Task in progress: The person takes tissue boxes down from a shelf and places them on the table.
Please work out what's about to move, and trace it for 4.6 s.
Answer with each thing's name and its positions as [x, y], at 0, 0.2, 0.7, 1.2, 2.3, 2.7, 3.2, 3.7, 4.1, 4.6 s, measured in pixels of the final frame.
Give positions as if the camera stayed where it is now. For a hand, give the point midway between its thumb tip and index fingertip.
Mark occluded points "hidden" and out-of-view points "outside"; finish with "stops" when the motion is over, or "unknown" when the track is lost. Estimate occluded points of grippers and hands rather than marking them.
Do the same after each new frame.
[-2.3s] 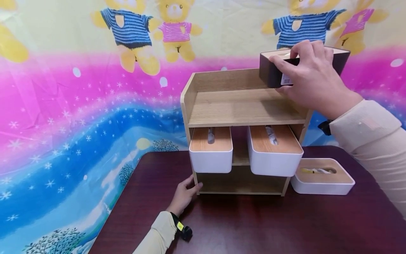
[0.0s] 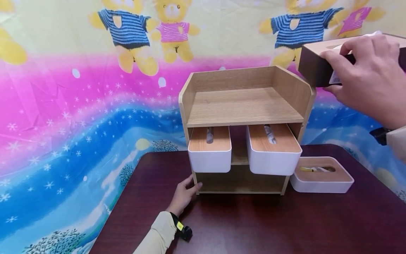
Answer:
black tissue box with wooden lid: [354, 61] [359, 64] [371, 72] [378, 83] [379, 115] [384, 127] [383, 138] [379, 147] [376, 155] [370, 166]
right hand: [335, 70] [341, 72] [349, 78] [357, 90] [364, 128] [368, 140] [367, 152] [365, 162] [361, 169] [359, 186]

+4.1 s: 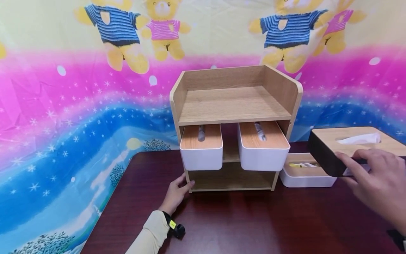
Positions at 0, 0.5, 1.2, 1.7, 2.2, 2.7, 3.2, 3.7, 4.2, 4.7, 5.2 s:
black tissue box with wooden lid: [357, 150] [351, 160] [344, 173] [341, 184] [339, 193] [336, 199] [334, 201] [333, 203] stops
right hand: [343, 163] [341, 179] [336, 195] [332, 207] [330, 214] [327, 219] [327, 220] [327, 221] [327, 221] [325, 224] [324, 226]

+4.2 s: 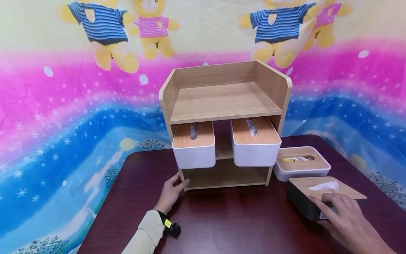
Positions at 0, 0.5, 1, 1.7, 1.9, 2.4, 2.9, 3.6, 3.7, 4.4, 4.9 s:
black tissue box with wooden lid: [324, 195] [323, 197] [324, 198] [325, 203] stops
right hand: [319, 213] [317, 216] [316, 218] [318, 225] [318, 227] [316, 227] [312, 227] [310, 230] [310, 229] [303, 191] [288, 175]

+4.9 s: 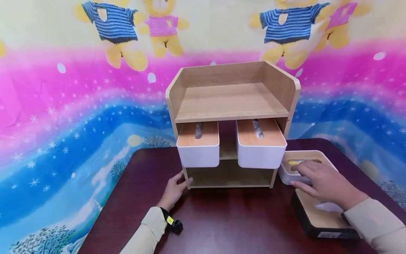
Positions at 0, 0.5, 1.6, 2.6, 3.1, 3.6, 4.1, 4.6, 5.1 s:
left hand: [191, 173] [191, 173] [191, 173] [193, 179] [188, 187] [199, 192] [215, 190] [233, 182] [256, 182]
right hand: [294, 178] [290, 156] [279, 150] [276, 152] stops

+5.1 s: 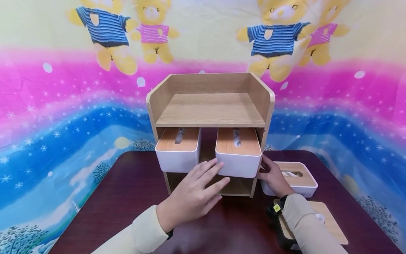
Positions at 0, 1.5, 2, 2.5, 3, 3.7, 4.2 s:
white tissue box with wooden lid: [238, 148] [238, 148] [237, 148] [231, 148] stops
left hand: [227, 188] [246, 164] [245, 162] [242, 164] [255, 165] [252, 154] [249, 154]

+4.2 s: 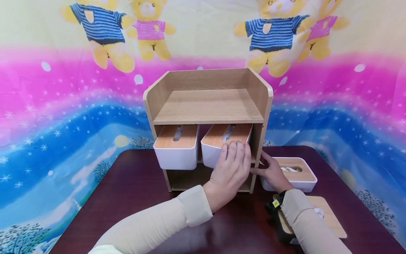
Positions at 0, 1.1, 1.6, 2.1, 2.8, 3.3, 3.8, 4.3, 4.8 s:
white tissue box with wooden lid: [227, 143] [228, 147] [228, 150] [228, 151] [227, 154] [228, 157] [229, 162] [230, 167] [228, 175]
left hand: [247, 151] [248, 163] [246, 170] [241, 175] [231, 183] [225, 181] [220, 182] [218, 189] [212, 188]

